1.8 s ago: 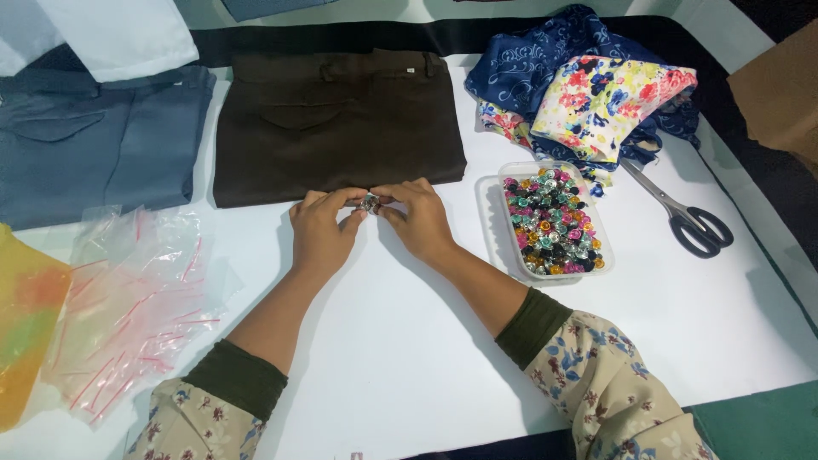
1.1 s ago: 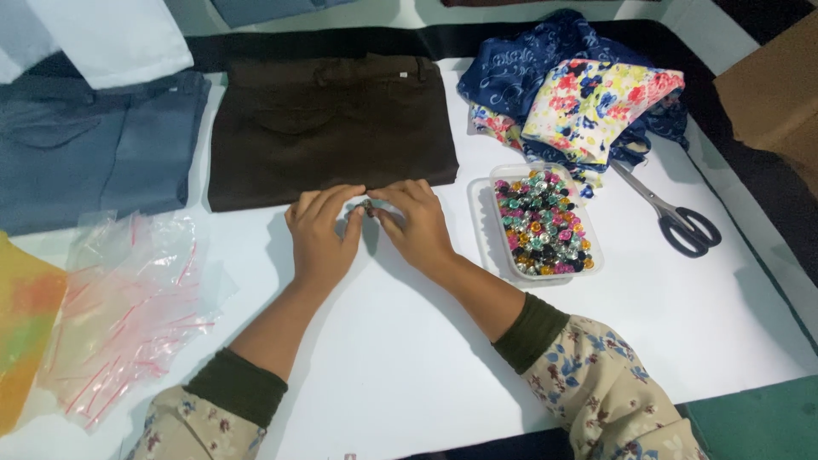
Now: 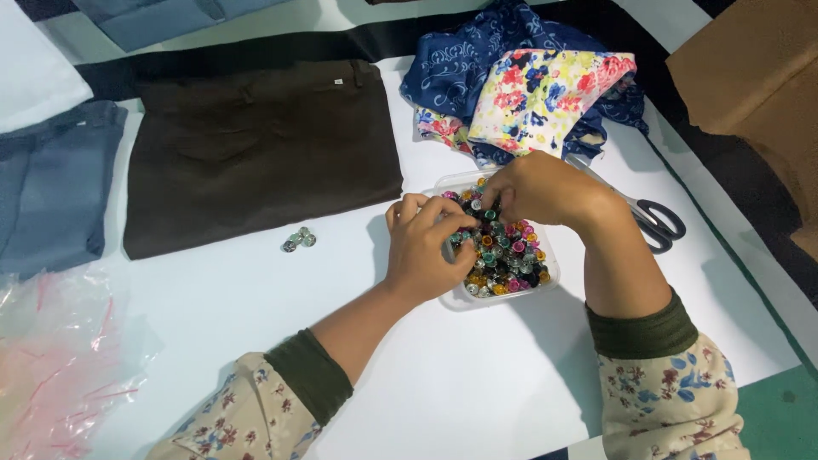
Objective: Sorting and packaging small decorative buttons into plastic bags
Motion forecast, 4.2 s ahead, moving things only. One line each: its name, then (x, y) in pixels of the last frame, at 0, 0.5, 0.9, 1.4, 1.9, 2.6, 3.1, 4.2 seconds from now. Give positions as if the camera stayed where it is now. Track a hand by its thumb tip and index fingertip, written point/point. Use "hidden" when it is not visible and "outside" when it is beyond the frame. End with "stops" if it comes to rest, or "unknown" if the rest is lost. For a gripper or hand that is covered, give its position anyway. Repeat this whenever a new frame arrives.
small silver button: hidden hidden hidden hidden hidden hidden (465, 213) (301, 257)
small silver button: hidden hidden hidden hidden hidden hidden (473, 215) (319, 250)
left hand: (467, 242)/(469, 230) (467, 244)/(468, 242) (476, 251)/(467, 240) (474, 252)/(470, 246) (478, 237)/(474, 237) (474, 229)/(475, 228) (461, 217)/(461, 214) (297, 260)/(298, 252)
right hand: (504, 219)/(487, 207) (508, 228)/(497, 222) (502, 203)/(490, 191) (499, 208)/(491, 200) (506, 213)/(499, 203) (493, 206)/(488, 201) (479, 214)/(477, 213) (334, 249)/(334, 247)

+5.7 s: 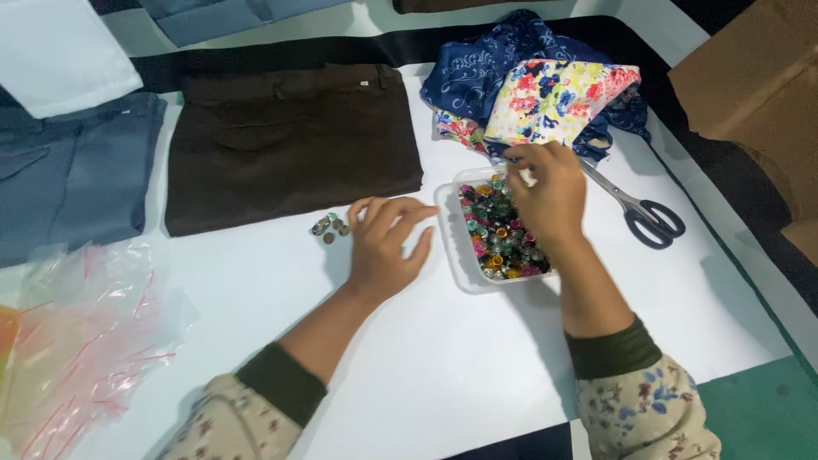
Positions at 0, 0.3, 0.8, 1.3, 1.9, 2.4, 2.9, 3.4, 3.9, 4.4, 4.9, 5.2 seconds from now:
small silver button: hidden hidden hidden hidden (499, 202) (496, 201) hidden hidden hidden hidden (329, 249) (326, 240)
small silver button: hidden hidden hidden hidden hidden hidden hidden hidden hidden (496, 227) (398, 232) (344, 235)
left hand: (429, 227)/(437, 213) (487, 197)/(485, 196) (492, 223)/(494, 212) (495, 235)/(492, 231) (497, 202)/(498, 197) (494, 205)/(496, 191) (489, 199)/(495, 181) (490, 199)/(495, 181) (491, 201)/(498, 185) (466, 215)/(467, 200) (319, 248)/(317, 228) (315, 243)/(314, 219)
right hand: (514, 171)/(509, 157) (517, 190)/(510, 182) (521, 241)/(510, 223) (512, 236)/(507, 223) (509, 210)/(507, 206) (513, 206)/(508, 200) (506, 229)/(496, 222) (515, 236)/(509, 232) (505, 241)/(501, 232) (497, 234)/(500, 222) (354, 323)/(360, 314) (348, 243)/(350, 234)

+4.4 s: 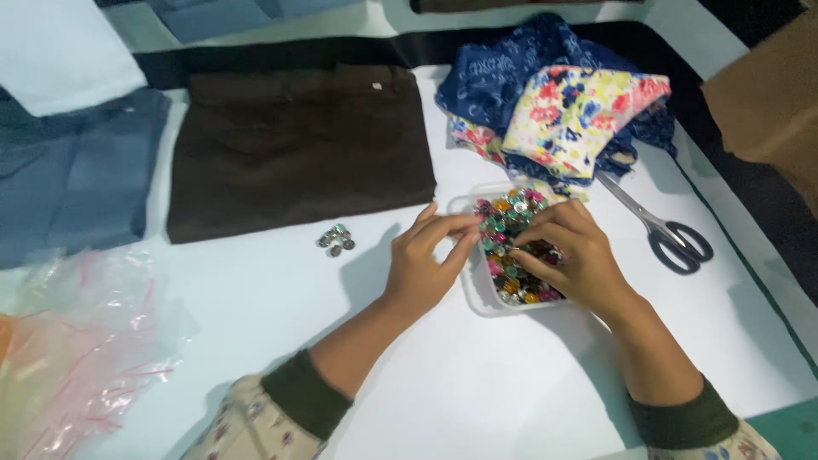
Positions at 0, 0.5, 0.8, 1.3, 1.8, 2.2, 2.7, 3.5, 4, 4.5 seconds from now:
small clear zip bag with red strip: hidden hidden hidden hidden hidden hidden hidden (120, 293) (121, 282) (188, 271)
small silver button: (509, 247) (405, 247) (348, 247) (349, 259) stops
left hand: (479, 235)/(480, 220) (321, 263)/(319, 243) (317, 256)/(316, 232) (331, 262)/(327, 237) (327, 265)/(334, 239) (320, 260)/(320, 234) (320, 267)/(317, 236) (117, 303)/(91, 282) (109, 247)/(112, 249) (210, 266)/(211, 260)
right hand: (510, 255)/(513, 243) (355, 348)/(362, 340) (351, 257)/(354, 248) (351, 255)/(346, 248) (370, 254)/(354, 244) (372, 251)/(356, 232) (369, 250)/(346, 229) (159, 310)/(142, 300) (134, 264)/(122, 261) (194, 256)/(180, 245)

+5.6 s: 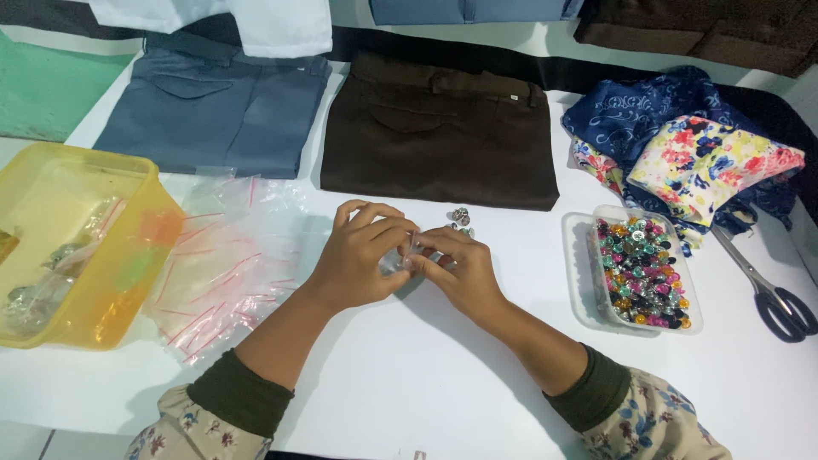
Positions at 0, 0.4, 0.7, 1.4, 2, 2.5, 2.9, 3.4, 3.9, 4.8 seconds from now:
small clear zip bag with red strip: (401, 254) (399, 266) (399, 260) (386, 236) (399, 241) (402, 243) (403, 246) stops
left hand: (407, 262)/(399, 258) (421, 296)/(428, 247) (420, 279)/(418, 247) (415, 254)/(398, 214) (432, 256)/(412, 219) (437, 258)/(416, 222) (435, 262)/(416, 226) (433, 261)/(414, 224) (439, 261)/(417, 222) (439, 262)/(421, 225)
right hand: (408, 257)/(412, 241) (410, 273)/(416, 256) (429, 244)/(431, 241) (457, 253)/(469, 244) (461, 215)/(469, 208) (453, 220)/(455, 209) (448, 243)/(458, 233) (447, 250)/(447, 242) (451, 230)/(449, 216) (467, 228)/(463, 218)

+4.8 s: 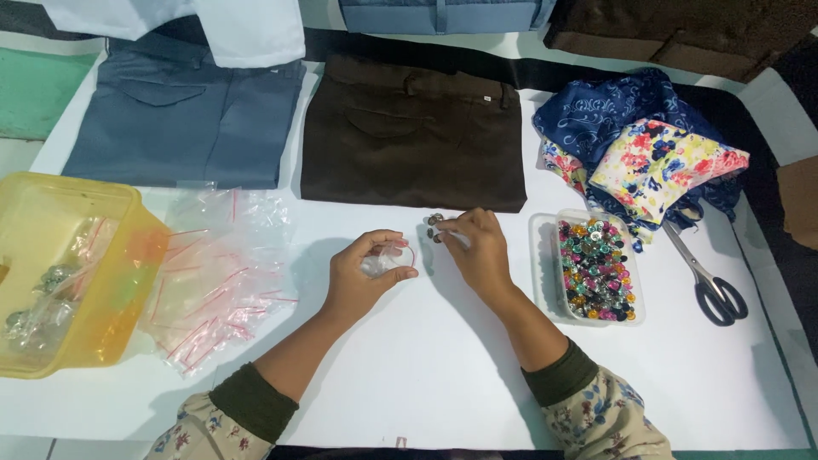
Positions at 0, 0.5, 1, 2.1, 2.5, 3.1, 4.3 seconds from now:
right hand: (445, 233)/(441, 224) (435, 244)/(434, 238) (416, 255)/(411, 247) (437, 232)/(438, 230) (412, 256)/(411, 249) (429, 245)/(420, 230) (450, 229)/(447, 215)

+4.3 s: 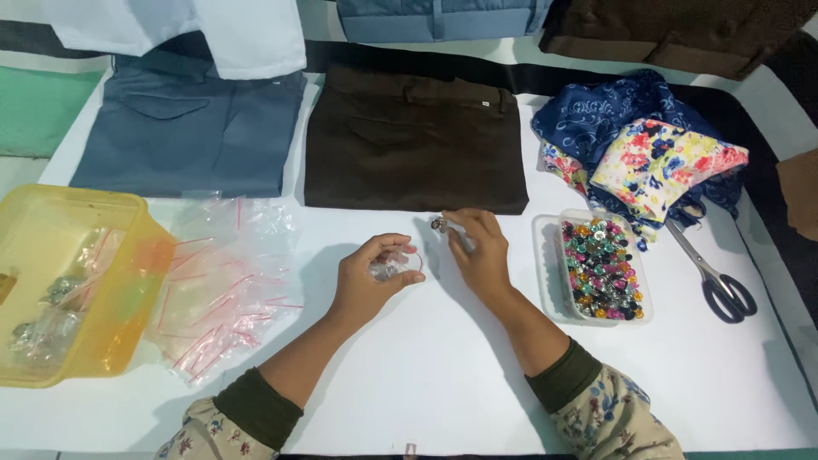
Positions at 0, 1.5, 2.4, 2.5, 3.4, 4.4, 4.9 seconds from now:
right hand: (452, 233)/(448, 218) (438, 235)/(433, 228) (437, 242)/(433, 221) (438, 242)/(434, 229) (443, 245)/(436, 236) (448, 237)/(438, 218) (439, 245)/(431, 235)

